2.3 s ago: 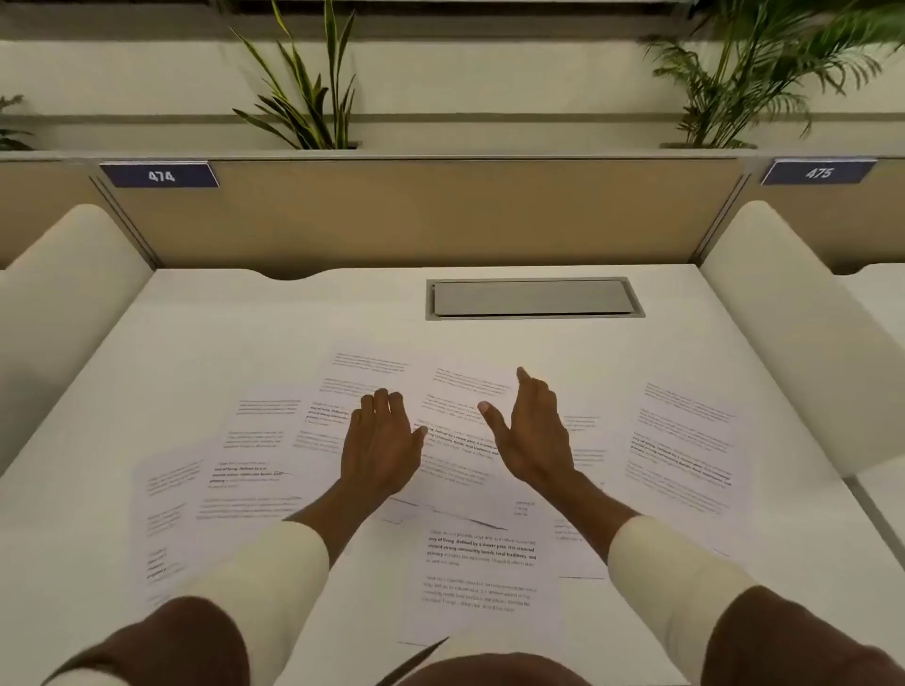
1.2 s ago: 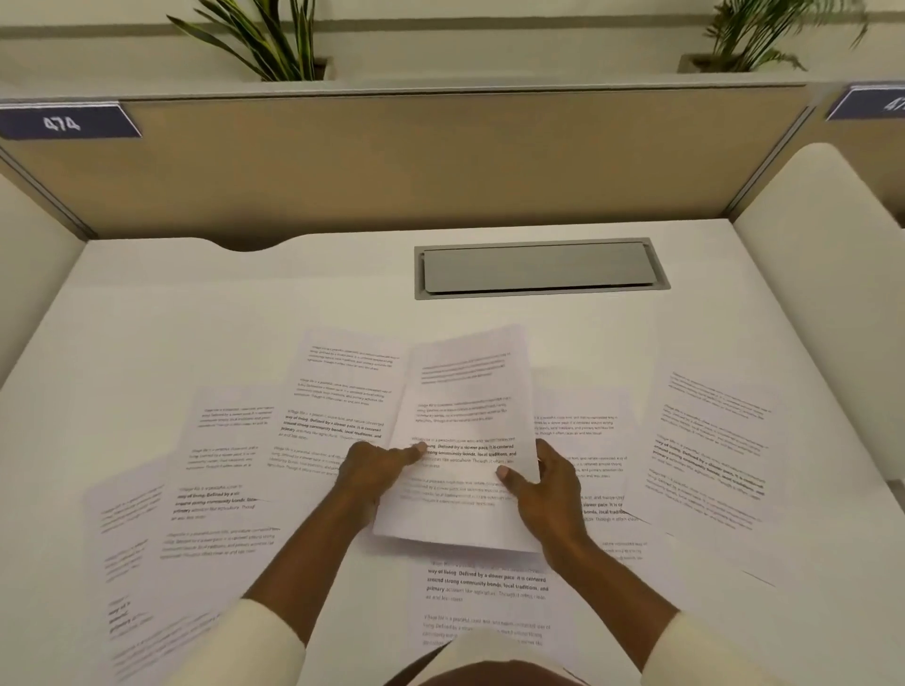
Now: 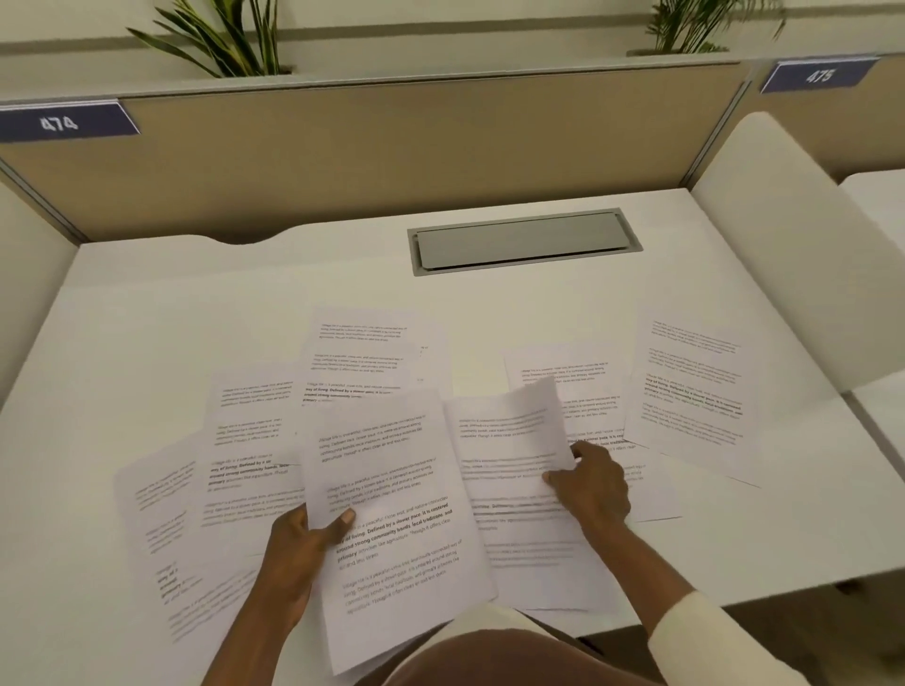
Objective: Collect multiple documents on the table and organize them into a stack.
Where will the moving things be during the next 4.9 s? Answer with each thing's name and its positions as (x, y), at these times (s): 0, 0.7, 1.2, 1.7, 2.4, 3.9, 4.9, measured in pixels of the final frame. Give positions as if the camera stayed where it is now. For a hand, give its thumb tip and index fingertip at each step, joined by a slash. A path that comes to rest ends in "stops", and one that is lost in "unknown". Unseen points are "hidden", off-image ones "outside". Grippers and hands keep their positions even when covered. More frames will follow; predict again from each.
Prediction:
printed paper sheet: (392, 523) (370, 564) hidden hidden hidden hidden hidden
printed paper sheet: (520, 495) (454, 505) (440, 526) (423, 519) (416, 510) hidden hidden
printed paper sheet: (587, 417) (587, 417) (573, 429) (560, 432) (569, 402) (498, 486) (462, 541)
printed paper sheet (top of stack): (693, 389) (693, 389) (693, 389) (693, 389) (693, 389) (691, 386) (528, 439)
left hand: (357, 517)/(350, 495) (365, 476)/(382, 476) (394, 494)/(381, 471) (372, 490)/(358, 469) (362, 485)/(356, 461) (468, 474)/(451, 447) (450, 497)/(439, 480)
right hand: (546, 476)/(562, 460) (487, 481)/(500, 469) (576, 464)/(612, 467) (593, 479)/(623, 470) (611, 461)/(619, 437) (684, 433)/(752, 444) (596, 441)/(604, 412)

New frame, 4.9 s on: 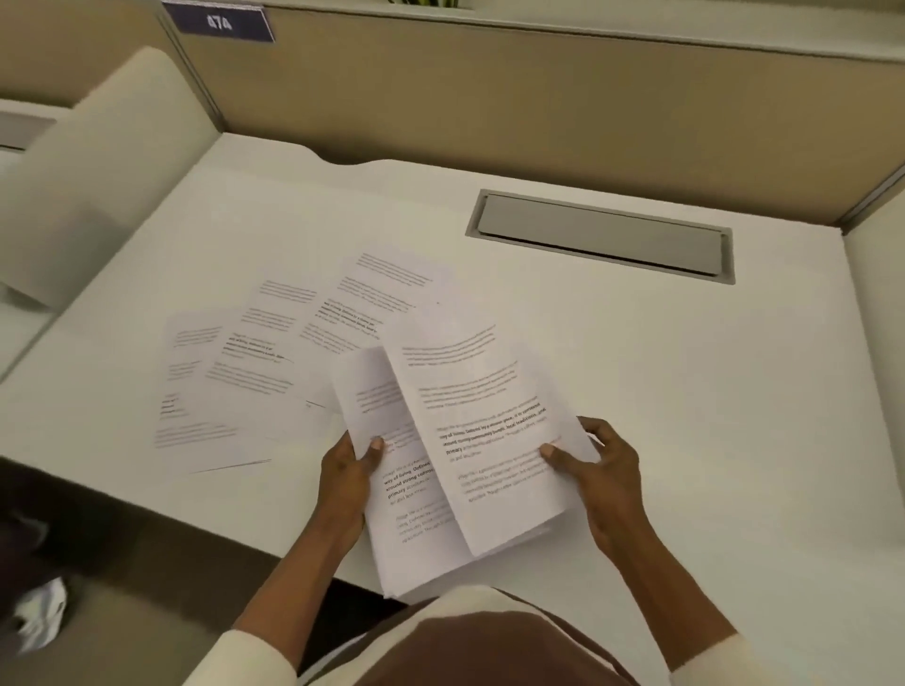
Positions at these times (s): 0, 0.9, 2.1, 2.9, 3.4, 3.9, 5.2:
printed paper sheet (top of stack): (478, 421) (311, 416) (349, 333) (366, 328) (329, 292) (273, 354) (274, 353)
left hand: (383, 440)/(385, 423) (243, 370)/(286, 370) (339, 310)/(321, 299) (355, 295)/(331, 289) (295, 274)/(308, 266) (258, 333)/(242, 322) (255, 316)/(240, 325)
right hand: (540, 452)/(564, 428) (378, 465)/(399, 414) (389, 332)/(425, 347) (391, 310)/(409, 284) (361, 270)/(383, 255) (315, 353)/(351, 346) (309, 334)/(322, 313)

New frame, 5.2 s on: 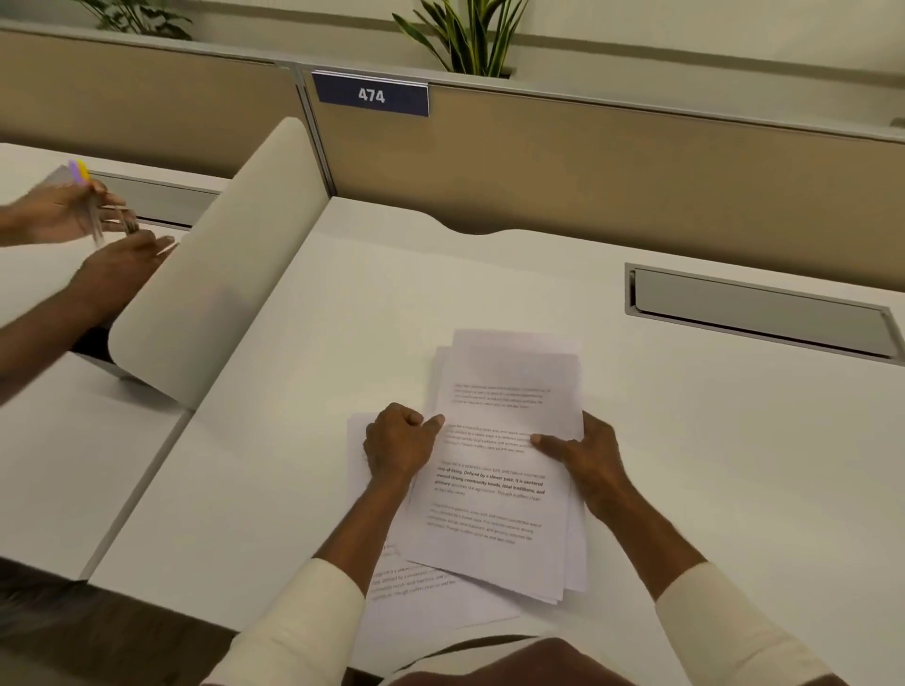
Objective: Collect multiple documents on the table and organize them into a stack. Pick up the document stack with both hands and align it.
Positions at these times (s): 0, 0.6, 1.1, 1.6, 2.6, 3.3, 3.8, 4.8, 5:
printed paper sheet (top of stack): (495, 467) (490, 453) (444, 530) (437, 536) (621, 429) (688, 411) (699, 418) (683, 417) (674, 412)
left hand: (444, 415)/(422, 425) (448, 427)/(446, 406) (389, 523)/(362, 513) (392, 505)/(349, 506) (554, 427)/(568, 405) (652, 357)/(605, 338) (641, 309)/(612, 338) (641, 385)/(619, 365) (633, 390)/(616, 367)
right hand: (529, 442)/(539, 417) (528, 409)/(519, 395) (476, 503)/(497, 482) (472, 502)/(511, 465) (673, 458)/(688, 423) (779, 404)/(784, 384) (851, 363)/(814, 389) (756, 414)/(768, 395) (710, 418)/(759, 396)

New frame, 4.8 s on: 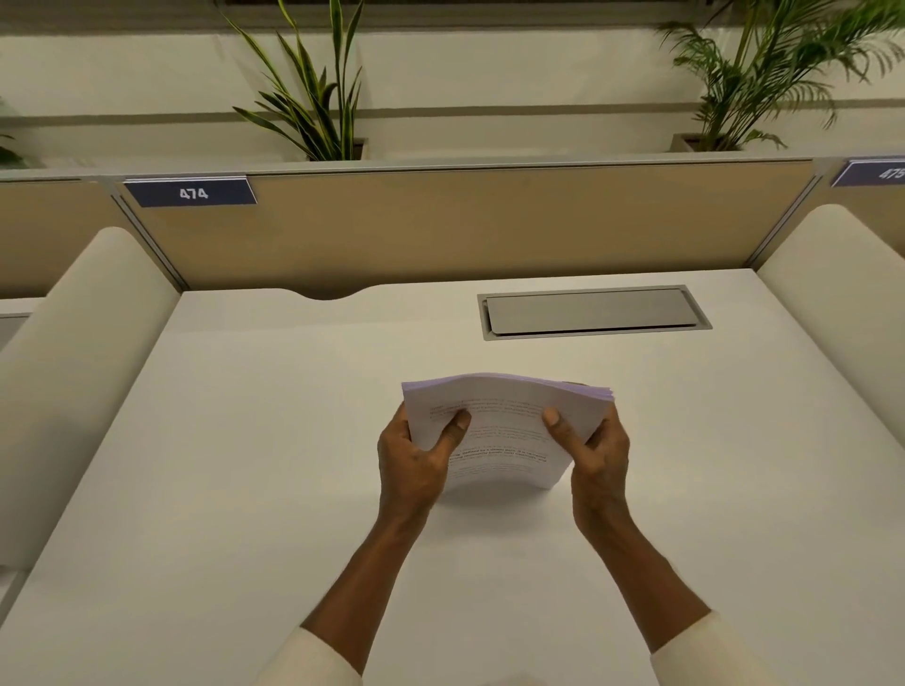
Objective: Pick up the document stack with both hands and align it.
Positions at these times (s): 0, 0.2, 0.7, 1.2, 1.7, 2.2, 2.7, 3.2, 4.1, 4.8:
printed paper sheet (top of stack): (505, 429) (501, 426) (503, 433) (504, 429) (502, 430) (483, 446) (483, 458) (575, 468) (615, 434) (607, 429)
left hand: (463, 410)/(448, 397) (463, 416)/(447, 398) (461, 430)/(439, 407) (454, 436)/(442, 412) (450, 441)/(438, 415) (437, 448)/(432, 426) (456, 481)/(443, 454) (472, 477)/(460, 455) (523, 459)/(525, 435) (524, 453)/(516, 425)
right hand: (551, 411)/(567, 390) (531, 422)/(558, 393) (537, 434)/(555, 408) (534, 432)/(545, 411) (530, 440)/(539, 423) (538, 460)/(548, 463) (519, 505)/(532, 478) (639, 491)/(637, 462) (674, 443)/(700, 427) (659, 442)/(677, 418)

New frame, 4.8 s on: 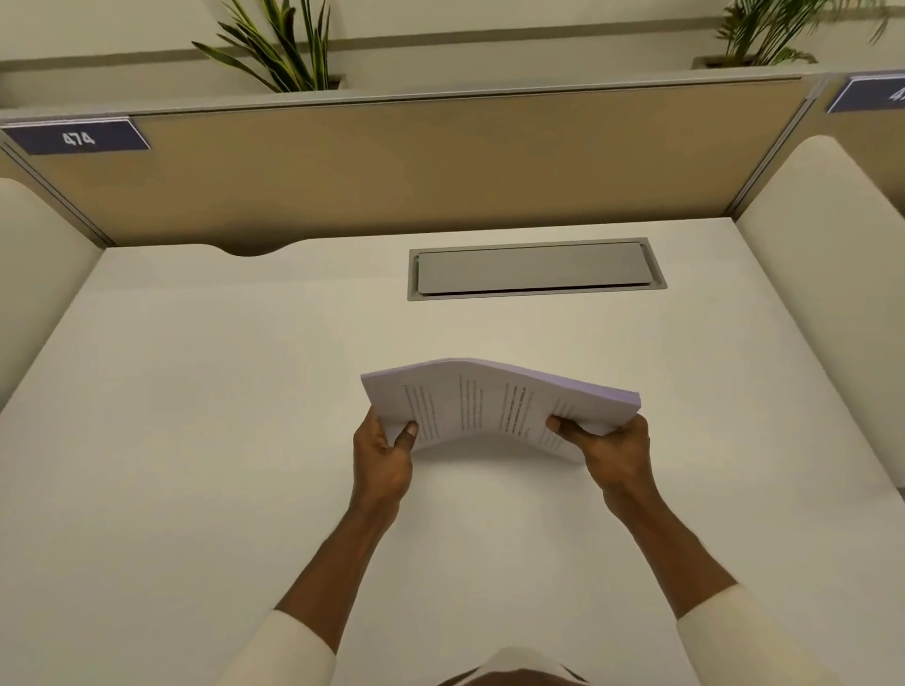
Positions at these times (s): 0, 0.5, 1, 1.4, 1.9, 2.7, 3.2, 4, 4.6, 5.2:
printed paper sheet (top of stack): (495, 403) (494, 401) (493, 399) (503, 430) (479, 394) (533, 454) (522, 368) (512, 380) (519, 376) (508, 405)
left hand: (410, 426)/(403, 396) (413, 425)/(401, 398) (411, 416)/(404, 396) (410, 436)/(414, 415) (416, 447)/(411, 425) (446, 452)/(448, 442) (441, 380)/(459, 351) (438, 409)/(441, 378) (440, 418)/(445, 384) (449, 426)/(454, 406)
right hand: (546, 420)/(565, 394) (543, 425)/(565, 395) (540, 434)/(558, 408) (564, 451)/(566, 429) (543, 430)/(544, 422) (568, 446)/(564, 417) (557, 389)/(564, 372) (541, 404)/(547, 386) (543, 405)/(557, 387) (537, 429)/(534, 409)

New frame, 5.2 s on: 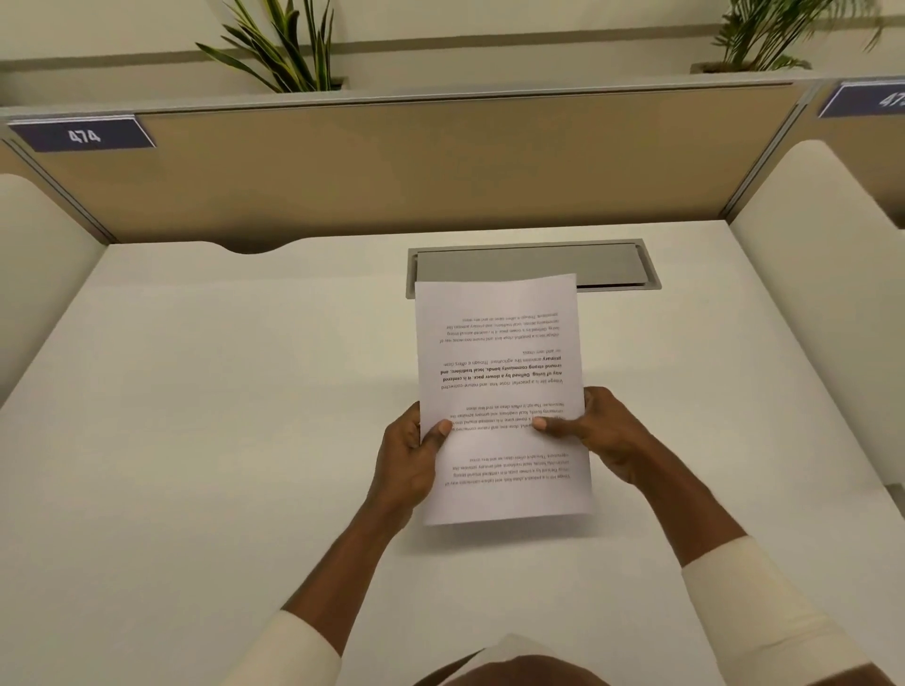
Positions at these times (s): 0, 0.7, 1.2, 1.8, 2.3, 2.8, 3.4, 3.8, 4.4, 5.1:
printed paper sheet (top of stack): (502, 399) (457, 387) (477, 391) (506, 451) (489, 376) (479, 391) (483, 386) (487, 389) (498, 414) (483, 386)
left hand: (445, 419)/(450, 400) (423, 426)/(421, 406) (444, 431)/(438, 410) (414, 427)/(411, 412) (390, 378)/(393, 363) (401, 413)/(394, 390) (402, 413)/(392, 387) (405, 416)/(394, 391) (415, 443)/(412, 411) (440, 452)/(424, 422)
right hand: (530, 423)/(528, 403) (511, 447)/(516, 437) (517, 440)/(531, 417) (572, 456)/(567, 426) (562, 384)/(573, 371) (547, 406)/(550, 394) (547, 406)/(559, 389) (546, 409)/(559, 389) (565, 416)/(562, 407) (514, 427)/(514, 418)

